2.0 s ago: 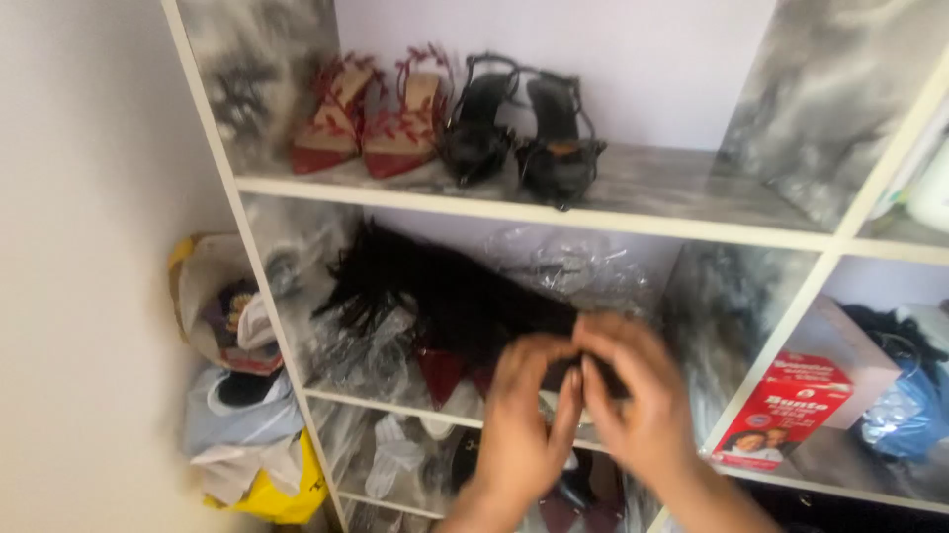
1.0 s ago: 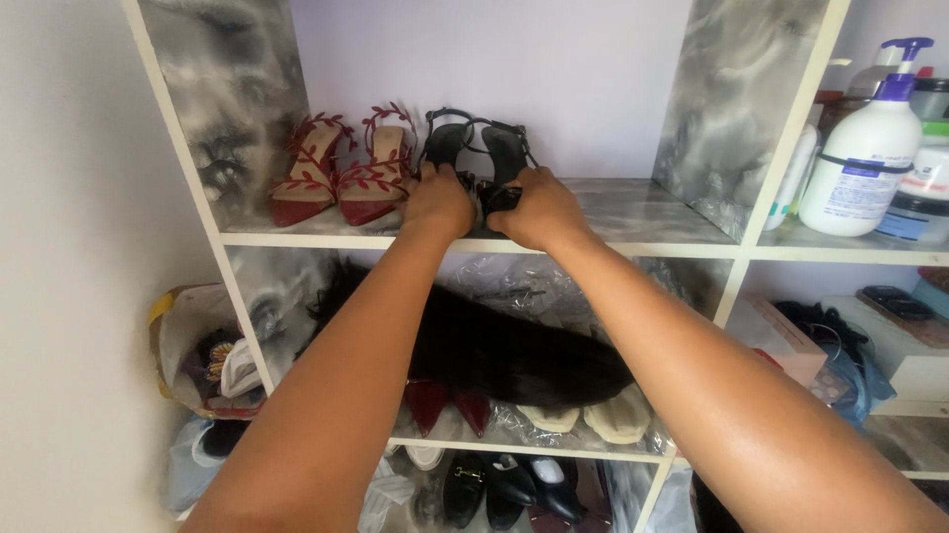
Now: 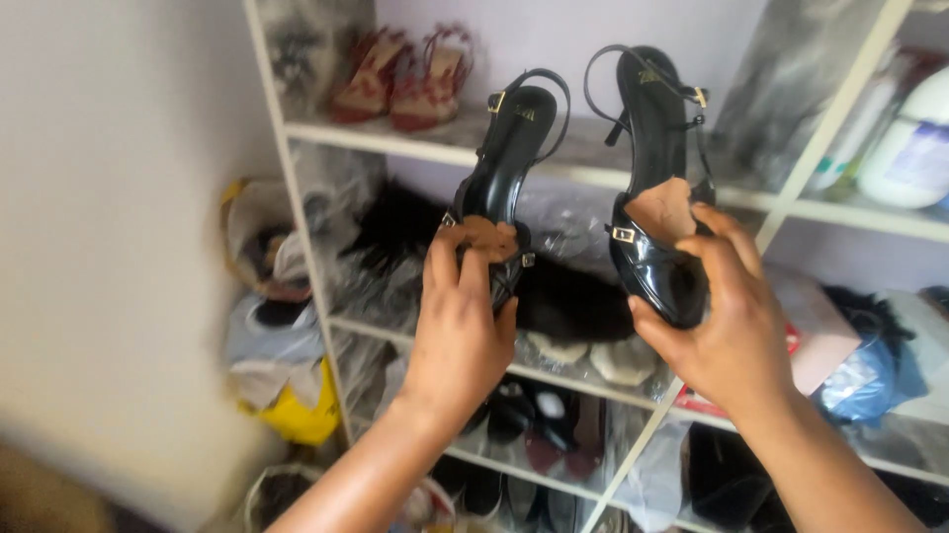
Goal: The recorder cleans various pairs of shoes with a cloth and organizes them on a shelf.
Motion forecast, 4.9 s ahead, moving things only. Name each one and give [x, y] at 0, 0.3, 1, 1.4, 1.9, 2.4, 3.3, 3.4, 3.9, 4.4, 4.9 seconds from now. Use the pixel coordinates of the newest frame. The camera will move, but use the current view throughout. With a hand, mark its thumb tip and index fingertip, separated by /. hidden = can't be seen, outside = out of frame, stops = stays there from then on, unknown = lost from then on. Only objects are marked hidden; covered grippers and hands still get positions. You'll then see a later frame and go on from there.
black slingback heel: [501, 185] [439, 312] [457, 448] [528, 412] [544, 413] hidden hidden hidden [518, 402] [518, 402] hidden
black slingback heel: [657, 192] [568, 299] [514, 464] [579, 432] [595, 444] hidden hidden hidden [570, 416] [570, 416] hidden
red leaf-strap heel: [368, 81] [368, 81] [368, 81] [368, 81] [368, 81] [368, 81] [363, 62] [359, 51] [344, 14] [346, 89] [434, 413]
red leaf-strap heel: [432, 84] [432, 84] [432, 84] [432, 84] [432, 84] [432, 84] [424, 71] [425, 65] [442, 57] [498, 166] [527, 466]
left hand: [508, 306]/[497, 254] [462, 422]/[441, 374] [463, 528]/[461, 490] [559, 451]/[543, 408] [566, 463]/[563, 412] [554, 430]/[564, 402] [397, 94]/[366, 93] [393, 84]/[364, 85] [392, 73]/[362, 60] [442, 174]/[400, 146] [467, 505]/[432, 486]
right hand: [634, 304]/[681, 247] [572, 415]/[600, 364] outside/[533, 495] [572, 455]/[591, 426] [591, 470]/[608, 436] [558, 419]/[549, 380] [401, 116]/[440, 86] [402, 120]/[445, 80] [428, 111]/[465, 73] [497, 240]/[551, 197] outside

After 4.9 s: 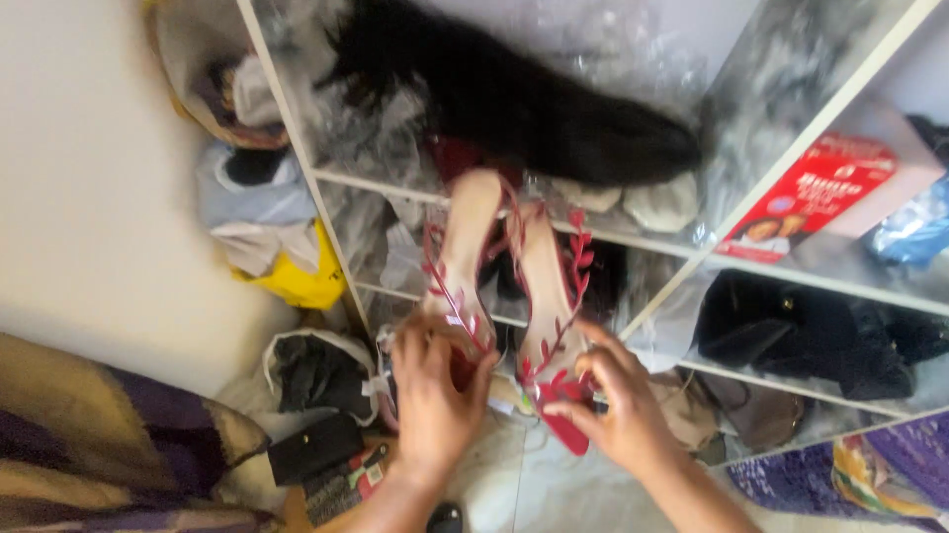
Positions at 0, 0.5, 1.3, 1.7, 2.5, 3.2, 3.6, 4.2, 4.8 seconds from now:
red leaf-strap heel: [461, 274] [553, 285] [545, 299] [562, 297] hidden hidden hidden hidden [556, 274]
red leaf-strap heel: [552, 318] [605, 310] [596, 314] [609, 292] stops
left hand: [492, 356]/[457, 342] [576, 335]/[562, 314] [569, 321]/[554, 281] [581, 343]/[568, 300] outside outside outside outside outside
right hand: [549, 411]/[586, 380] [582, 362]/[607, 337] [602, 330]/[620, 303] [640, 392]/[669, 355] outside outside outside outside outside

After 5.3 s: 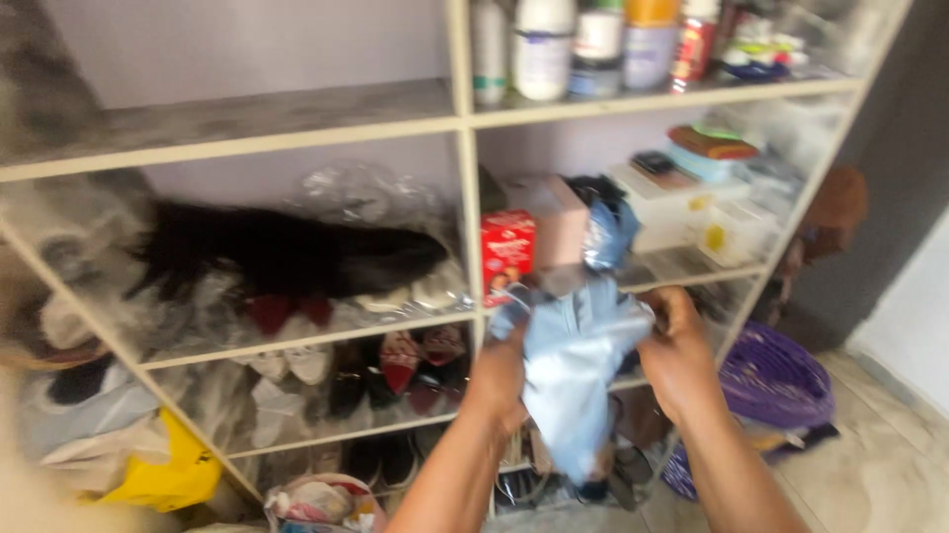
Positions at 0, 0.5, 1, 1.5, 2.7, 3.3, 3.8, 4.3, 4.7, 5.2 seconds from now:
light blue cloth: [571, 363] [367, 153] [375, 104] [312, 98] [336, 79] [322, 91] [196, 107] [124, 143] [302, 146] [363, 67]
left hand: [527, 315]/[544, 313] [357, 112]/[393, 135] [267, 64]/[245, 50] [266, 65]/[244, 50] [297, 76]/[261, 56] [329, 101]/[317, 102] [308, 114]/[298, 112] [342, 132]/[333, 129] [356, 118]/[349, 118] [353, 84]/[315, 14]
right hand: [633, 330]/[633, 298] [399, 155]/[409, 96] [372, 103]/[385, 87] [327, 104]/[338, 93] [376, 11]/[377, 20] [372, 22]/[371, 20] [370, 28]/[371, 27] [364, 25]/[365, 25] [358, 31]/[361, 34] [340, 49]/[327, 32]

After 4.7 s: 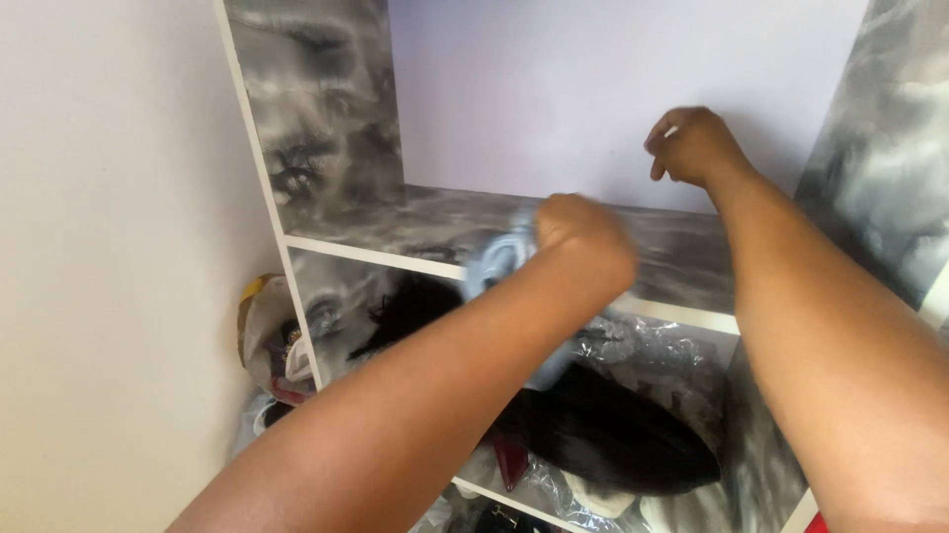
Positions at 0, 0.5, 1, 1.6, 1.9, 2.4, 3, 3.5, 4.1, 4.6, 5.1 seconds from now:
light blue cloth: [512, 281] [646, 204] [581, 242] [735, 253] [542, 245] [616, 280] [525, 266] [532, 220] [341, 107] [323, 14] [389, 187]
left hand: [602, 266]/[590, 259] [622, 225]/[605, 118] [519, 197]/[487, 179] [510, 188]/[483, 173] [510, 176]/[485, 159] [535, 194]/[504, 235] [547, 207]/[545, 158] [505, 208]/[503, 179] [332, 142]/[362, 110] [333, 24]/outside [378, 199]/[372, 185]
right hand: [650, 144]/[651, 147] [620, 169]/[607, 139] [565, 249]/[557, 212] [735, 257]/[770, 216] [517, 249]/[552, 208] [639, 280]/[663, 227] [522, 234]/[540, 216] [583, 187]/[613, 158] [585, 207]/[603, 183] [587, 214]/[601, 195] [590, 218]/[604, 200]

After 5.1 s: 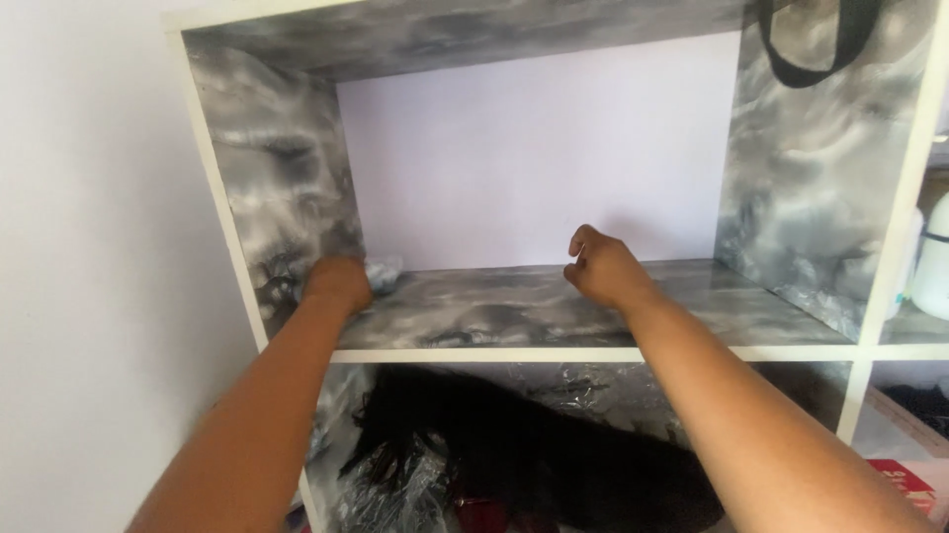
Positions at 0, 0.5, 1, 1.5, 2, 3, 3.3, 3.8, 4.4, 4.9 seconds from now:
light blue cloth: [371, 275] [502, 284] [617, 250] [675, 137] [487, 227] [641, 61] [688, 40] [434, 39] [544, 48] [759, 88]
left hand: [360, 289]/[351, 276] [497, 256]/[486, 257] [445, 287]/[433, 271] [462, 287]/[433, 271] [465, 294]/[441, 279] [452, 290]/[436, 279] [453, 289]/[437, 282] [454, 290]/[438, 282] [450, 291]/[433, 288] [454, 276]/[435, 282]
right hand: [569, 271]/[577, 254] [487, 325]/[491, 251] [625, 270]/[636, 256] [656, 139]/[692, 101] [467, 259]/[454, 224] [606, 102]/[628, 33] [613, 88]/[644, 22] [401, 96]/[390, 33] [536, 99]/[526, 86] [737, 133]/[745, 101]

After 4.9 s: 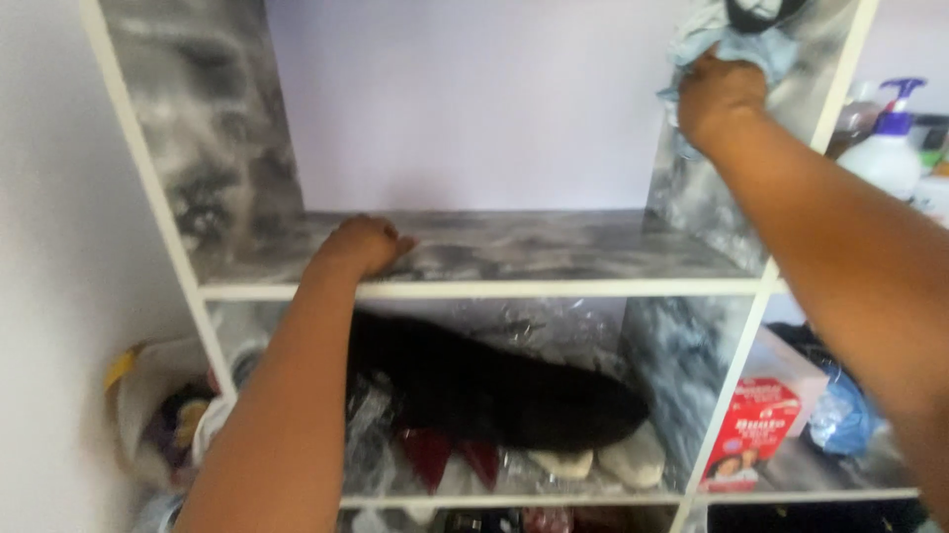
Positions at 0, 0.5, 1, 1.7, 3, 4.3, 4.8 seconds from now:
light blue cloth: [727, 62] [768, 180] [614, 206] [451, 219] [589, 239] [625, 272] [627, 282]
left hand: [418, 237]/[393, 243] [432, 224]/[408, 232] [455, 178]/[429, 167] [449, 225]/[426, 208] [624, 220]/[606, 224] [633, 266]/[605, 233] [639, 276]/[612, 234]
right hand: [701, 106]/[711, 74] [722, 234]/[731, 207] [548, 218]/[576, 177] [565, 229]/[588, 191] [607, 173]/[579, 181] [587, 199]/[620, 243] [581, 211]/[618, 251]

